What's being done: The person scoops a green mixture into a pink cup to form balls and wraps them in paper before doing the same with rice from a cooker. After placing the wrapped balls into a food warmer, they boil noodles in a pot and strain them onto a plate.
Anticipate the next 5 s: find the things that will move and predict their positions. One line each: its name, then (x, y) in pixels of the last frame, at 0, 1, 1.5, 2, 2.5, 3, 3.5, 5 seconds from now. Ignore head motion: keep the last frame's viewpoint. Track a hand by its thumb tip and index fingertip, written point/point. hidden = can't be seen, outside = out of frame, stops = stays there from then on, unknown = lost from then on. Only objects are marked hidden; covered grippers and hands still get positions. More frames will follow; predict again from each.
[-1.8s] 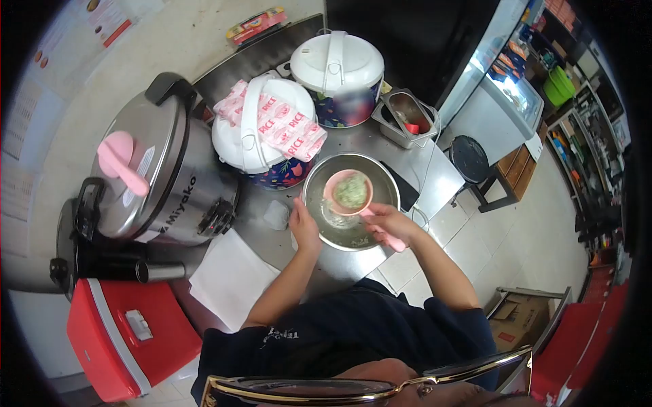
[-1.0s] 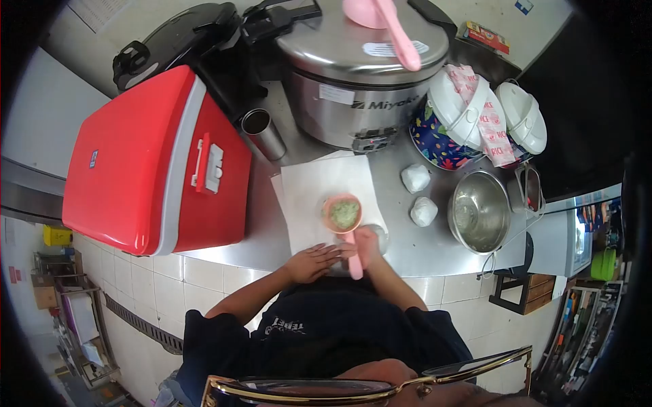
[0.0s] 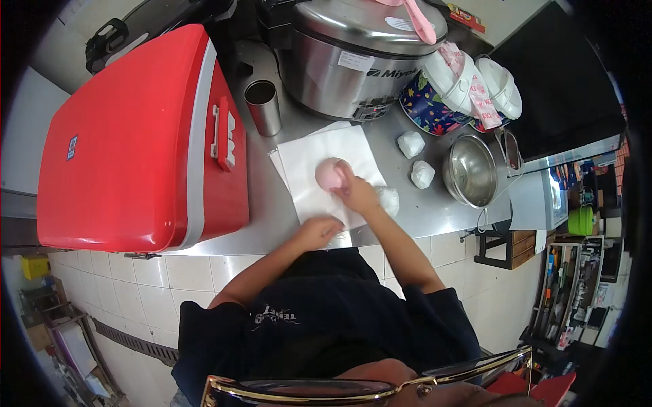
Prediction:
small pink scoop: (333, 177) (331, 178) (396, 159) (478, 174) (474, 175) (470, 176) stops
large pink rice ladle: (416, 14) (416, 14) (416, 14) (416, 14) outside outside hidden (358, 45)
steel rice cooker lid: (369, 22) (369, 22) (369, 22) (369, 22) (369, 22) (359, 8) outside outside
left hand: (335, 228)/(337, 228) (320, 212)/(300, 160) (315, 194)/(291, 160) (312, 180)/(304, 161) (295, 14)/outside outside (315, 28)/(261, 13) (359, 64)/(290, 18)
right hand: (335, 188)/(340, 163) (331, 191)/(333, 165) (392, 160)/(414, 142) (482, 174)/(492, 172) outside outside unknown

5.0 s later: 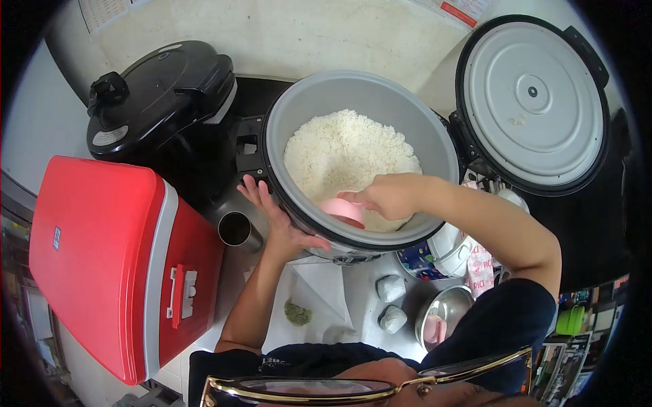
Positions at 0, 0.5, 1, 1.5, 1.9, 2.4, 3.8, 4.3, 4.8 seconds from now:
large pink rice ladle: (344, 211) (341, 174) (332, 197) (349, 205) (447, 202) (470, 322) (351, 176) (395, 152) (395, 152)
steel rice cooker lid: (532, 102) (532, 102) (532, 102) (532, 102) (532, 102) (532, 102) (365, 158) (374, 157) (374, 157)
green rice portion: (297, 312) (297, 312) (297, 312) (297, 312) (297, 312) (297, 312) (297, 312) (297, 312) (308, 301)
right hand: (371, 204)/(343, 195) (375, 178)/(350, 159) (358, 202)/(338, 194) (372, 198)/(343, 190) (465, 226)/(447, 217) (462, 339)/(479, 322) (392, 202)/(397, 169) (339, 328)/(347, 312) (335, 324)/(335, 309)

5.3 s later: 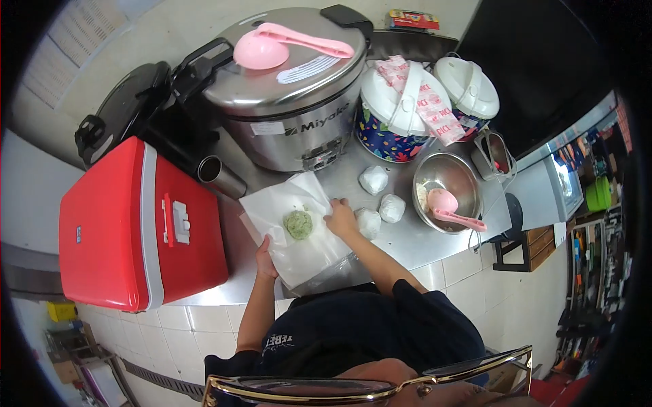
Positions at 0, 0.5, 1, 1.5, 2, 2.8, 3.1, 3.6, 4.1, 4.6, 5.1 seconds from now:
small pink scoop: (447, 209) (447, 209) (447, 209) (447, 209) (447, 209) (457, 193) (426, 199) (425, 207) (425, 198) (423, 220) (425, 207)
steel mixing bowl: (447, 192) (447, 192) (447, 192) (447, 192) (447, 192) (442, 195) (442, 194) (439, 196) (440, 192) (439, 204) (439, 198)
green rice portion: (297, 224) (402, 206) (430, 198) (424, 200) (424, 200) (424, 200) (417, 191) (419, 193) (418, 196) (416, 211) (419, 211)
white paper wrapper: (295, 229) (390, 214) (389, 204) (299, 229) (297, 216) stops
left hand: (266, 232)/(284, 228) (386, 176)/(398, 187) (381, 172)/(395, 182) (274, 237)/(254, 226) (320, 251)/(318, 236) (418, 171)/(415, 161) (419, 172)/(419, 164) (416, 173)/(415, 166) (416, 168)/(417, 161) (417, 174)/(417, 167) (417, 176)/(419, 168)
right hand: (327, 216)/(333, 198) (426, 219)/(437, 209) (442, 216)/(453, 209) (396, 213)/(396, 205) (361, 236)/(354, 212) (479, 198)/(479, 184) (446, 203)/(438, 183) (442, 212)/(435, 193) (445, 201)/(439, 186) (440, 221)/(433, 203) (442, 209)/(435, 203)

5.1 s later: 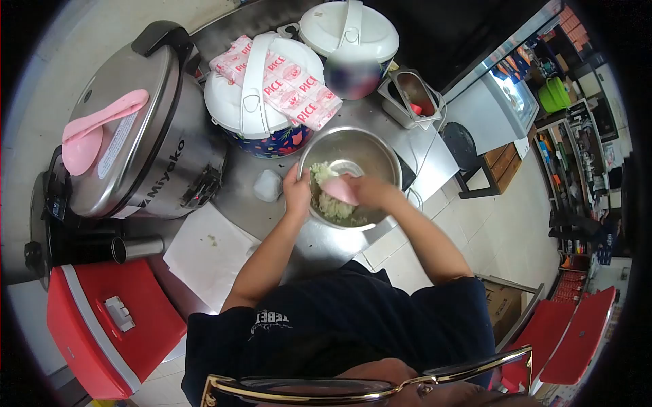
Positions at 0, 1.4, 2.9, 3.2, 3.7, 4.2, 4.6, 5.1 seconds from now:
small pink scoop: (339, 189) (352, 209) (356, 203) (359, 193) (348, 178) (348, 202) (368, 198) (221, 279)
steel mixing bowl: (349, 177) (356, 183) (374, 191) (377, 191) (368, 188) (367, 196) (360, 191) (360, 191)
green rice portion: (331, 199) hidden hidden hidden hidden (337, 193) (349, 193) (212, 277)
left hand: (308, 168)/(309, 157) (313, 172)/(312, 160) (348, 185)/(348, 165) (350, 177)/(353, 162) (321, 174)/(325, 163) (294, 179)/(319, 169) (291, 190)/(287, 175) (243, 308)/(236, 291)
right hand: (354, 192)/(346, 186) (368, 211)/(352, 199) (362, 215)/(364, 185) (359, 205)/(352, 186) (362, 197)/(358, 165) (360, 221)/(348, 199) (374, 213)/(362, 197) (229, 281)/(220, 276)

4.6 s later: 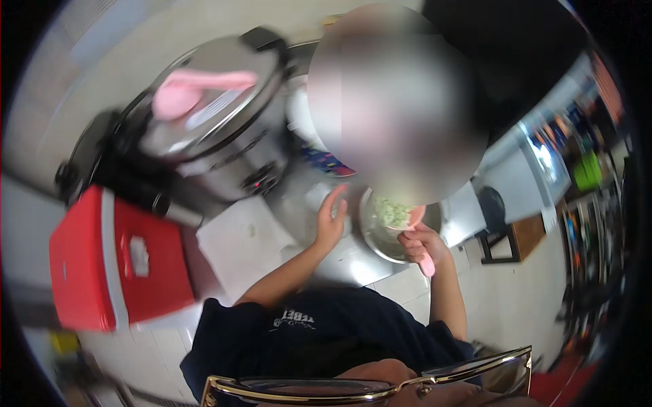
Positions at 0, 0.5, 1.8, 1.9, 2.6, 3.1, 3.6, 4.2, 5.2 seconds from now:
small pink scoop: (405, 219) (253, 263) (247, 240) (318, 214) (389, 223) stops
green rice portion: (391, 212) (241, 260) (227, 253) (227, 253) (227, 253) (227, 253) (230, 257) hidden hidden
white paper wrapper: (242, 244) (242, 244) (242, 244) (242, 244) (242, 244) (245, 254) (252, 256) (255, 251) (256, 258)
paper-wrapped rice ball: (293, 255) (293, 255) (293, 255) (293, 255) (314, 240) (317, 234) stops
left hand: (343, 198)/(343, 186) (259, 299)/(258, 281) (253, 298)/(255, 287) (248, 293)/(247, 282) (239, 279)/(237, 275) (225, 293)/(225, 289) (227, 271)/(222, 263) (238, 266)/(235, 246) (230, 261)/(222, 253)
right hand: (408, 232)/(401, 217) (258, 267)/(250, 261) (241, 254)/(243, 227) (307, 226)/(318, 202) (298, 248)/(293, 226) (276, 268)/(275, 266) (262, 237)/(267, 230) (247, 230)/(245, 219) (259, 253)/(256, 242)

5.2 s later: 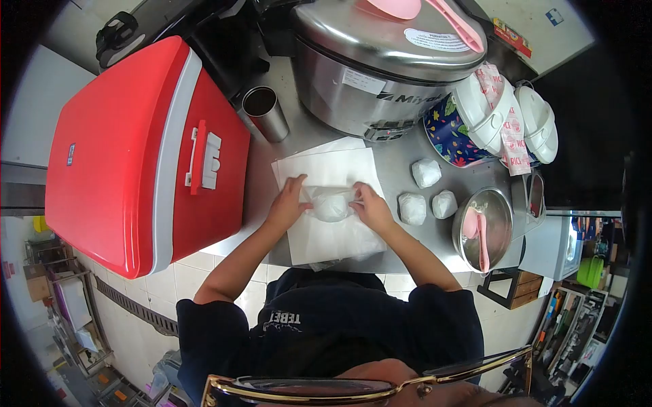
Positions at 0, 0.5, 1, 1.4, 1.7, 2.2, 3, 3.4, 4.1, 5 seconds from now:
large pink rice ladle: (426, 10) (426, 10) (426, 10) (426, 10) (426, 10) outside (335, 198) stops
white paper wrapper: (331, 203) (331, 208) (367, 195) (372, 201) (344, 204) (288, 232) (329, 230) (324, 237) (337, 245) (340, 314)
paper-wrapped rice ball: (412, 209) (412, 209) (412, 209) (412, 209) (412, 209) (412, 209) (398, 208) (360, 232) (376, 243) (338, 350)
paper-wrapped rice ball: (443, 205) (443, 205) (443, 205) (443, 205) (443, 205) (443, 205) (443, 205) (445, 201) (397, 209) (365, 350)
paper-wrapped rice ball: (426, 172) (426, 172) (426, 172) (426, 172) (426, 172) (426, 172) (426, 172) (426, 172) (426, 172) (371, 368)
left hand: (312, 199)/(305, 186) (312, 219)/(314, 212) (361, 210)/(365, 190) (374, 213)/(365, 176) (347, 206)/(331, 178) (268, 219)/(277, 200) (322, 211)/(361, 203) (325, 217)/(362, 201) (341, 229)/(386, 200) (353, 334)/(391, 355)
right hand: (352, 203)/(354, 190) (350, 212)/(352, 209) (386, 183)/(371, 179) (378, 202)/(400, 190) (350, 202)/(379, 177) (423, 24)/outside (391, 220)/(413, 193) (430, 203)/(454, 190) (421, 224)/(430, 195) (366, 388)/(385, 364)

